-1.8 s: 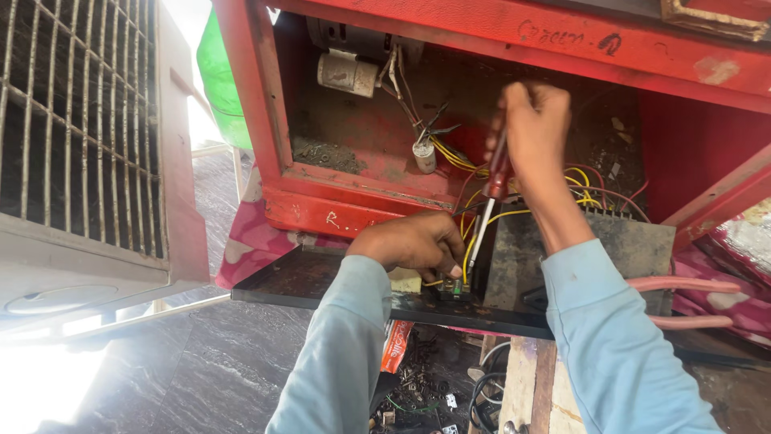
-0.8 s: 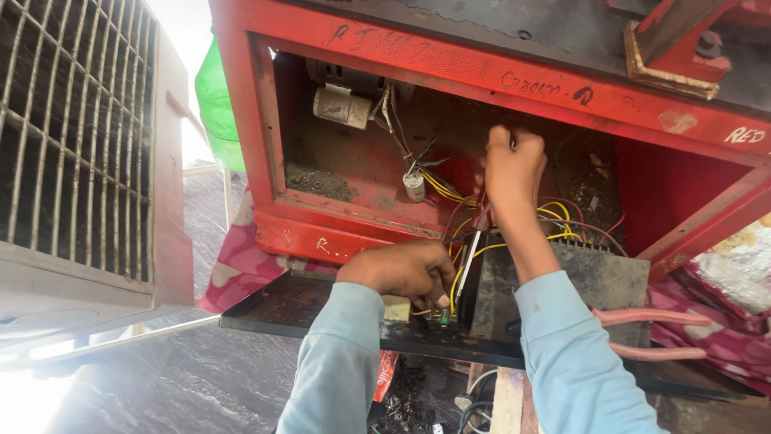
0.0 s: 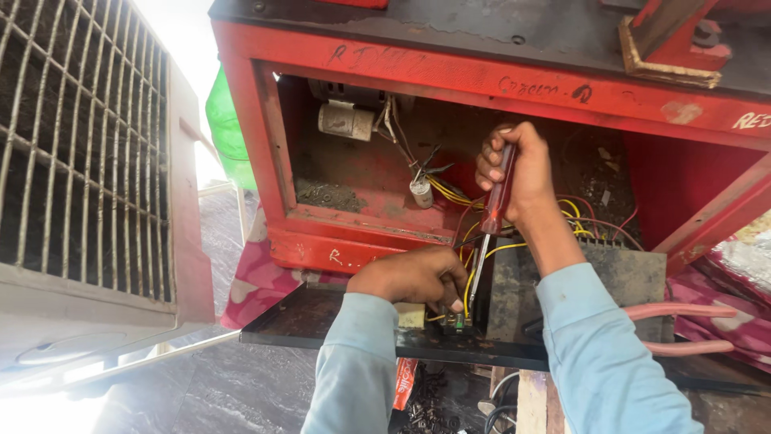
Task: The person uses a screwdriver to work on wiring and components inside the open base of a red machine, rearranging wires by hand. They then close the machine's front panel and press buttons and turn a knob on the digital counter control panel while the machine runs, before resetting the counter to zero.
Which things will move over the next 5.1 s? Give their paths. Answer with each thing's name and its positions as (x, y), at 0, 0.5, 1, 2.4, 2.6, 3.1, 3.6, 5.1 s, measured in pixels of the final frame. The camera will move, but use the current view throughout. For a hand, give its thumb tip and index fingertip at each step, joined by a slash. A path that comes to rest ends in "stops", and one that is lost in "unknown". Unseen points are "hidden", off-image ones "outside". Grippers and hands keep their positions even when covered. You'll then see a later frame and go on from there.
red-handled screwdriver: (493, 218) (497, 221) (494, 218) (489, 226) (487, 228) (493, 232) stops
left hand: (460, 308)/(463, 302) (460, 310)/(463, 302) (465, 309)/(462, 300) (475, 278)/(471, 286) (477, 282)/(468, 293) (478, 287)/(472, 291) (476, 299)/(469, 295) (473, 299)/(467, 298)
right hand: (508, 129)/(502, 146) (508, 130)/(507, 157) (493, 135)/(487, 152) (492, 137)/(487, 159) (487, 143)/(483, 163) (493, 142)/(490, 164) (498, 142)/(494, 164) (500, 148)/(501, 166)

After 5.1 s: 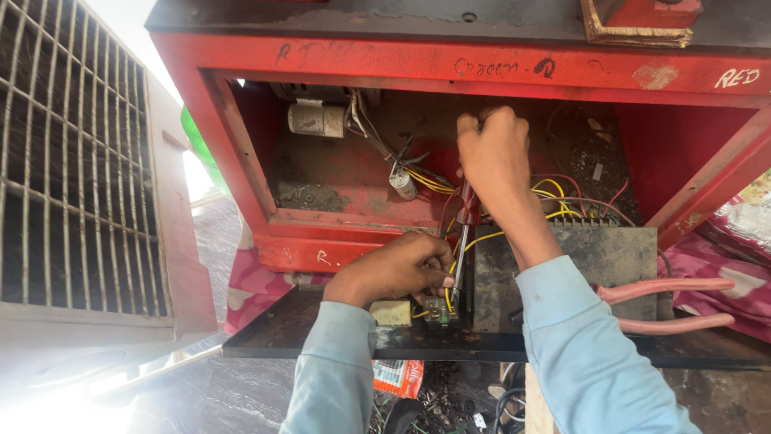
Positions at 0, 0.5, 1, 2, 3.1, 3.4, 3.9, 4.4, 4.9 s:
red-handled screwdriver: (469, 211) (461, 210) (459, 212) (452, 213) (459, 214) (448, 215) stops
left hand: (453, 281)/(448, 281) (451, 282)/(444, 281) (446, 285)/(439, 286) (446, 284)/(434, 283) stops
right hand: (464, 114)/(470, 134) (458, 108)/(461, 131) (453, 118)/(450, 139) (441, 117)/(443, 139) (453, 119)/(450, 148) (434, 119)/(437, 142) (442, 120)/(437, 140) (442, 119)/(440, 146) (435, 123)/(437, 145)

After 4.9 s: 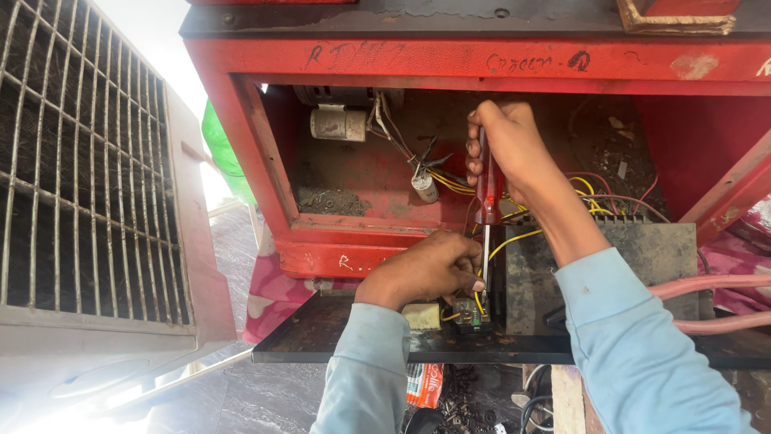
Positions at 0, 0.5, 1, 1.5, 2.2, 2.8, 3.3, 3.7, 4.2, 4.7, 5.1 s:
right hand: (474, 113)/(477, 135) (480, 113)/(484, 133) (486, 111)/(484, 133) (494, 111)/(493, 144) (490, 104)/(486, 130) (494, 104)/(496, 128) (499, 106)/(499, 129) (503, 110)/(501, 129) (494, 115)/(493, 132) (493, 117)/(484, 147) (482, 114)/(482, 140)

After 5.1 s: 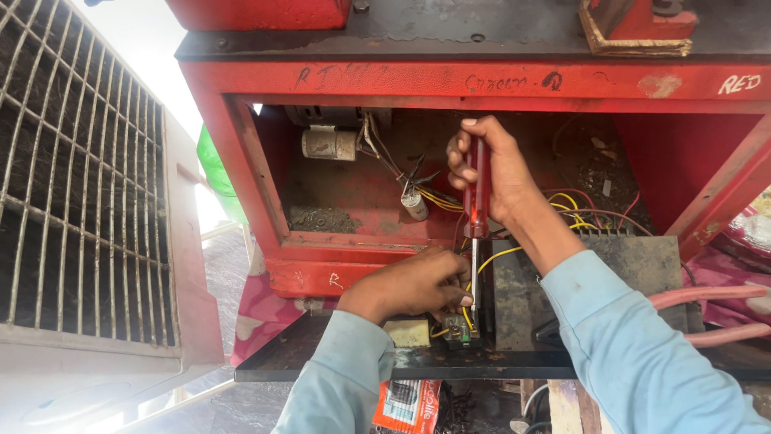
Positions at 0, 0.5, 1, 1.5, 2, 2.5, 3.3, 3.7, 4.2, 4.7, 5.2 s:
left hand: (470, 300)/(459, 295) (471, 299)/(462, 297) (470, 297)/(463, 297) (469, 294)/(465, 297) (474, 295)/(465, 296) (469, 291)/(467, 289) (486, 220)/(472, 242) (484, 216)/(475, 235) (494, 219)/(482, 236) (491, 218)/(483, 230) (487, 216)/(475, 231)
right hand: (468, 122)/(468, 148) (466, 131)/(473, 148) (465, 135)/(469, 150) (477, 133)/(476, 158) (474, 135)/(474, 159) (464, 133)/(466, 150) (463, 133)/(464, 150) (462, 131)/(459, 144) (477, 110)/(490, 130) (478, 108)/(483, 130) (470, 111)/(478, 132)

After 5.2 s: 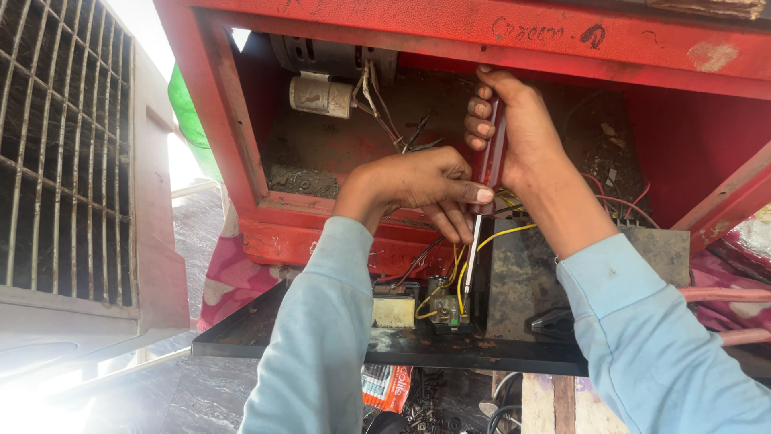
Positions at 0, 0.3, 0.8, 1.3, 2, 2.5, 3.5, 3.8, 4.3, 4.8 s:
left hand: (489, 192)/(472, 208) (490, 194)/(474, 211) (493, 193)/(477, 211) (496, 196)/(476, 211) (487, 197)/(478, 207) (486, 197)/(473, 208) (505, 201)/(490, 192) (501, 201)/(482, 196) (497, 196)/(479, 204) (485, 192)/(476, 197)
right hand: (485, 66)/(492, 93) (485, 65)/(493, 92) (495, 63)/(499, 89) (493, 64)/(501, 93) (480, 72)/(491, 95) (482, 75)/(489, 95) (494, 71)/(503, 97) (474, 78)/(493, 102) (477, 83)/(488, 100) (472, 72)/(472, 114)

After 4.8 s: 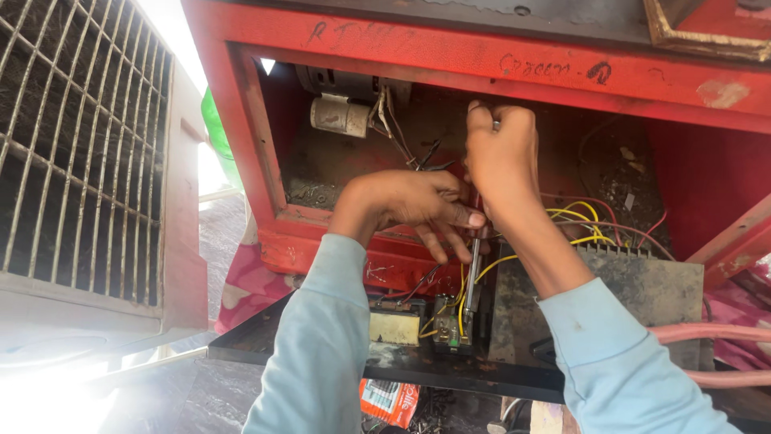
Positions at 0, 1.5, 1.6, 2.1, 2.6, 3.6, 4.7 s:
red-handled screwdriver: (481, 222) (504, 212) (506, 211) (505, 211) (504, 213) (506, 217) (503, 220)
left hand: (484, 220)/(478, 223) (492, 271)/(468, 294) (492, 280)/(463, 300) (510, 302)/(463, 313) (499, 282)/(462, 306) (494, 208)/(475, 262) (486, 303)/(471, 319)
right hand: (476, 103)/(475, 143) (505, 112)/(512, 128) (508, 112)/(515, 128) (508, 111)/(516, 126) (510, 113)/(517, 128) (500, 115)/(508, 131) (495, 119)/(503, 135)

